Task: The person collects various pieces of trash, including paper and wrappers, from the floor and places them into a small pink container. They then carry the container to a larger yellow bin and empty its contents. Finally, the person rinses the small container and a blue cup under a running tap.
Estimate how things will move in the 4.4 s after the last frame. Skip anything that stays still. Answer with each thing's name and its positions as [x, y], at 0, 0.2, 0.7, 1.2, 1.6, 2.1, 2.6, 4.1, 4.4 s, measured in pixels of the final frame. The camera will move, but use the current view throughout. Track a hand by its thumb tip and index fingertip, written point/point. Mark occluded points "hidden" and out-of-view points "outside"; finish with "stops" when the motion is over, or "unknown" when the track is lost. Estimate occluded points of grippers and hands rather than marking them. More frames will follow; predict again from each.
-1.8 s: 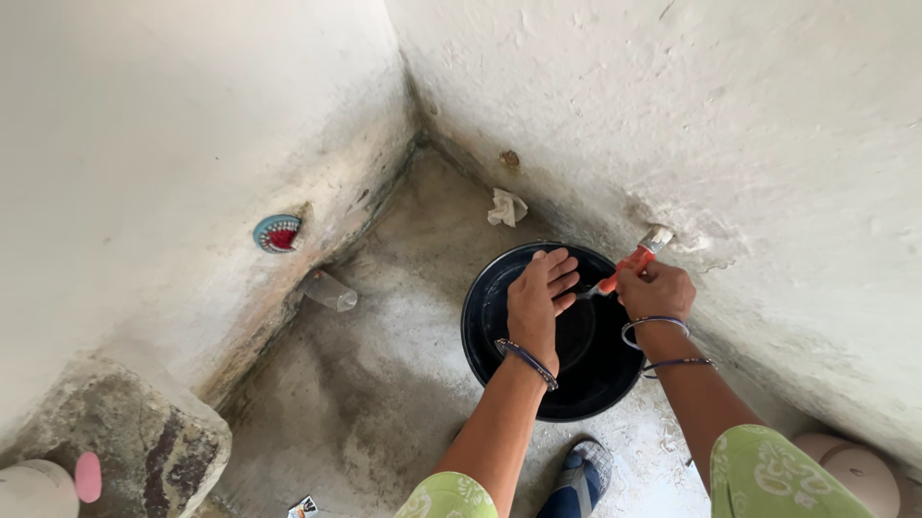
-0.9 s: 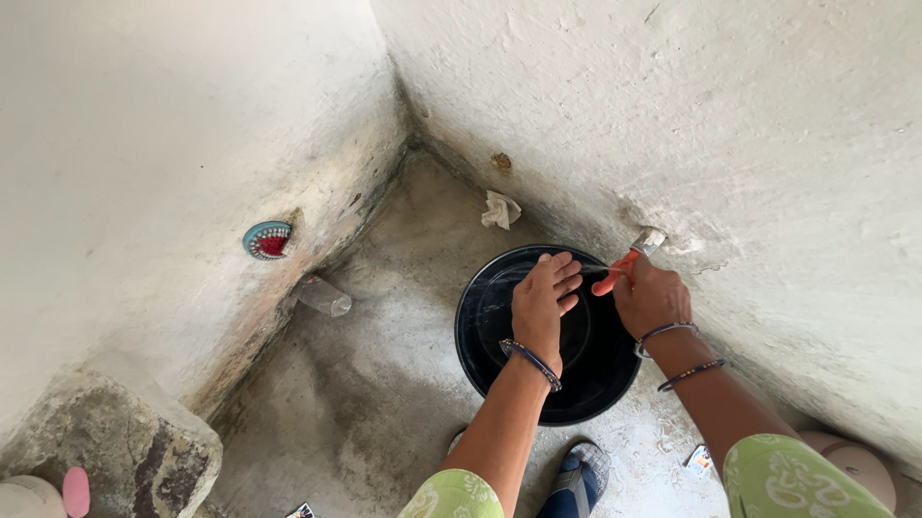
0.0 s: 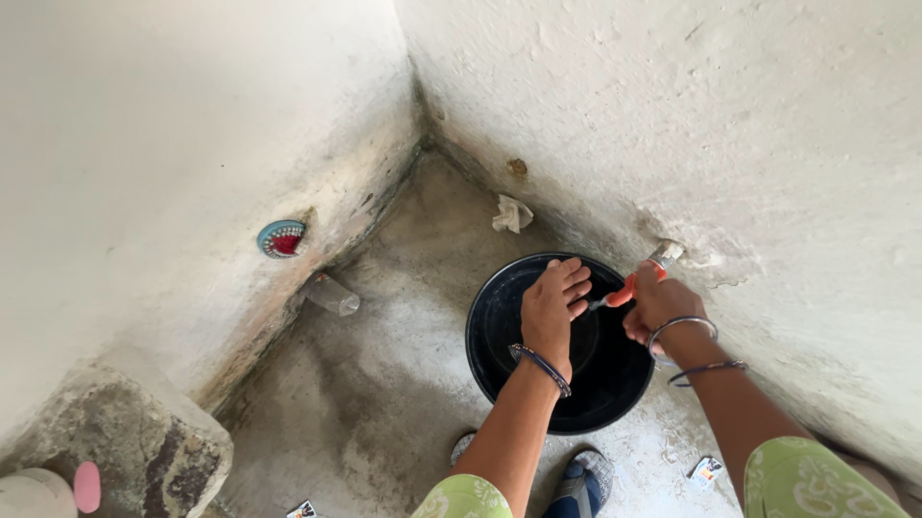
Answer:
crumpled cream paper: [511, 214] [511, 214] [511, 214] [511, 214] [511, 214] [511, 214] [508, 208] [460, 173] [546, 173]
left hand: [552, 264]/[579, 260] [542, 263]/[570, 259] [486, 271]/[500, 254] [460, 249]/[469, 238] [468, 234]/[477, 227] [472, 235]/[478, 228] [471, 234]/[471, 222] [432, 191]/[409, 174] [493, 183]/[480, 146]
right hand: [647, 265]/[624, 316] [613, 273]/[615, 318] [540, 270]/[543, 267] [493, 251]/[495, 239] [493, 243]/[511, 227] [513, 239]/[532, 239] [496, 230]/[510, 218] [491, 176]/[497, 156] [576, 190]/[573, 166]

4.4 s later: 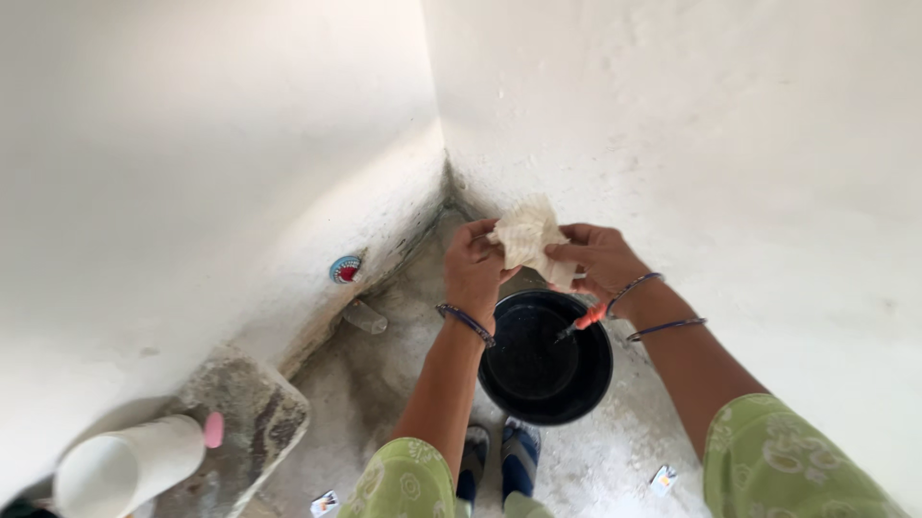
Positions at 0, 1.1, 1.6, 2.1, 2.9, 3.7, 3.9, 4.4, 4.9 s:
crumpled cream paper: [532, 240] outside outside outside outside [780, 511] [776, 508] [788, 496] [788, 496]
left hand: [507, 243]/[501, 225] outside outside outside [763, 469]/[743, 475] [767, 486]/[779, 484] [751, 491]/[768, 493] [746, 494]/[770, 496] [759, 505]/[786, 501]
right hand: [548, 249]/[549, 235] outside outside outside outside outside/[779, 516] [752, 513]/[764, 517] outside/[776, 517] outside

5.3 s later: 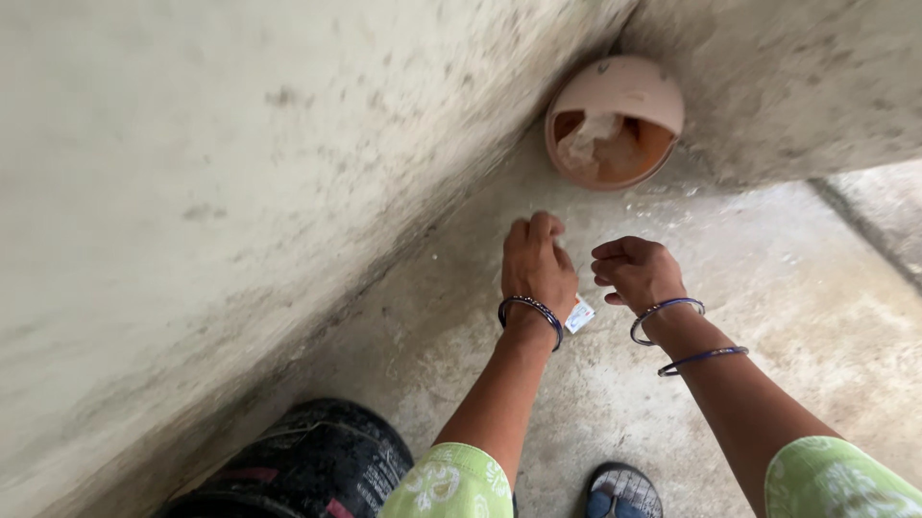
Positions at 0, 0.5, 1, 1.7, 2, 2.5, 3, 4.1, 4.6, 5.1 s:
small shampoo sachet: [578, 314] [569, 304] [580, 239] [605, 134] [605, 134] [605, 134] hidden hidden hidden hidden
left hand: [555, 249]/[557, 228] [558, 299]/[541, 284] [559, 235]/[549, 232] [570, 198]/[559, 151] [573, 238]/[564, 188] [663, 496]/[630, 334] unknown
right hand: [599, 267]/[597, 257] [579, 304]/[588, 285] [612, 242]/[607, 249] [654, 201]/[643, 180] [651, 223]/[645, 198] [806, 444]/[727, 321] unknown

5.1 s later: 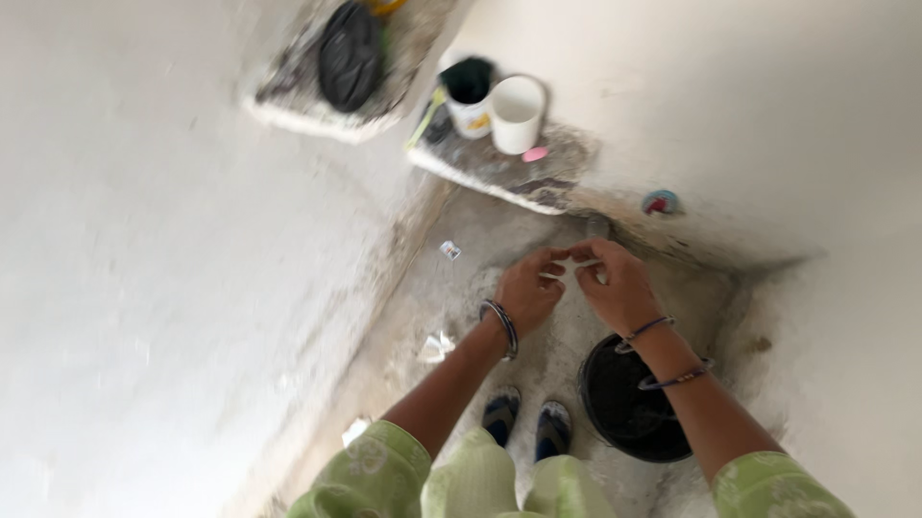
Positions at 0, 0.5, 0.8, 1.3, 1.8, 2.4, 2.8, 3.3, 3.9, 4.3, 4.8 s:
crumpled pleated white paper: [436, 347] [436, 347] [436, 347] [436, 347] [436, 347] [439, 345] [428, 330] [402, 339] [345, 426] [375, 507] outside
left hand: [559, 282]/[565, 252] [460, 320]/[455, 291] [412, 342]/[408, 316] [400, 347]/[399, 327] [439, 350]/[433, 336] [458, 357]/[454, 343] [425, 340]/[416, 333] [395, 350]/[391, 348] [349, 439]/[343, 441] outside outside
right hand: [580, 267]/[574, 252] [470, 298]/[460, 285] [422, 323]/[412, 310] [404, 338]/[400, 324] [450, 341]/[449, 326] [458, 347]/[453, 338] [435, 324]/[441, 311] [400, 336]/[411, 342] [344, 433]/[346, 424] [378, 511]/[365, 499] outside

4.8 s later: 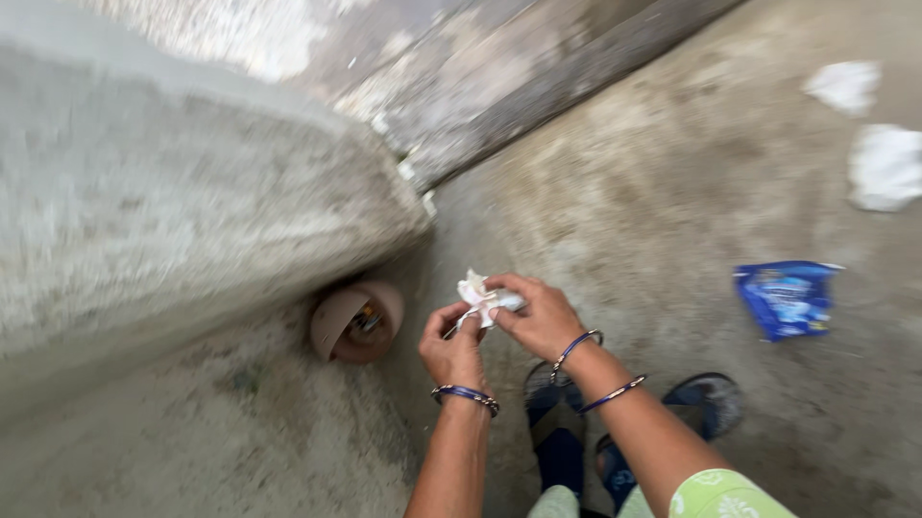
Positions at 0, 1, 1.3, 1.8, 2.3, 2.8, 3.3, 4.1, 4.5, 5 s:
small pink domed bin: [357, 322] [374, 318] [454, 274] [677, 136] outside outside stops
crumpled pleated white paper: [483, 301] [386, 324] [463, 284] [673, 176] [816, 44] outside outside outside outside hidden
blue detergent wrapper: [787, 299] [787, 299] [787, 299] [787, 299] [787, 299] [787, 299] [787, 299] [857, 280] [917, 81] outside
left hand: [474, 314]/[466, 305] [340, 338]/[351, 326] [421, 284]/[431, 280] [661, 123]/[638, 128] outside outside [833, 189]/[832, 182] [821, 245]/[834, 234] [842, 61]/[854, 54] outside
right hand: [495, 314]/[487, 284] [424, 343]/[404, 309] [510, 296]/[496, 256] [714, 226]/[731, 159] [797, 129]/[855, 57] [850, 104]/[873, 72] [826, 219]/[846, 200] [891, 271]/[865, 277] outside [876, 32]/outside

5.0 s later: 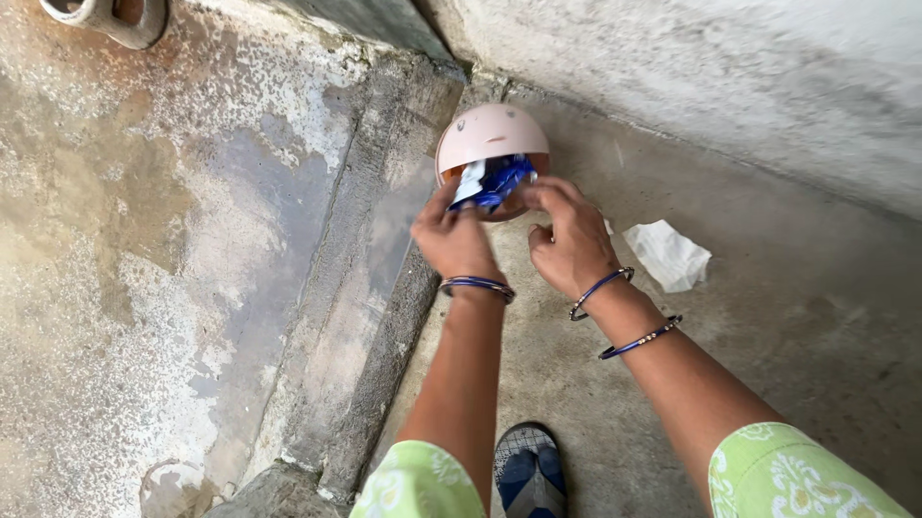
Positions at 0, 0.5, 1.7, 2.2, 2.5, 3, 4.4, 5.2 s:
larger white paper piece: [667, 255] [667, 255] [661, 249] [643, 251] [535, 221] [496, 186] [501, 198] [501, 198]
small white paper scrap: [578, 223] [578, 223] [578, 223] [578, 223] [578, 223] hidden [582, 223] [497, 180]
left hand: [468, 206]/[455, 178] [514, 205]/[487, 193] [671, 288]/[665, 260] [634, 281]/[621, 267] [540, 250]/[514, 232] [487, 215]/[472, 180] [568, 264]/[572, 233] [487, 246]/[481, 190]
right hand: [541, 226]/[528, 193] [569, 243]/[556, 197] [689, 305]/[701, 268] [665, 290]/[669, 266] [590, 262]/[584, 229] [541, 236]/[529, 166] [593, 262]/[587, 222] [545, 267]/[522, 186]

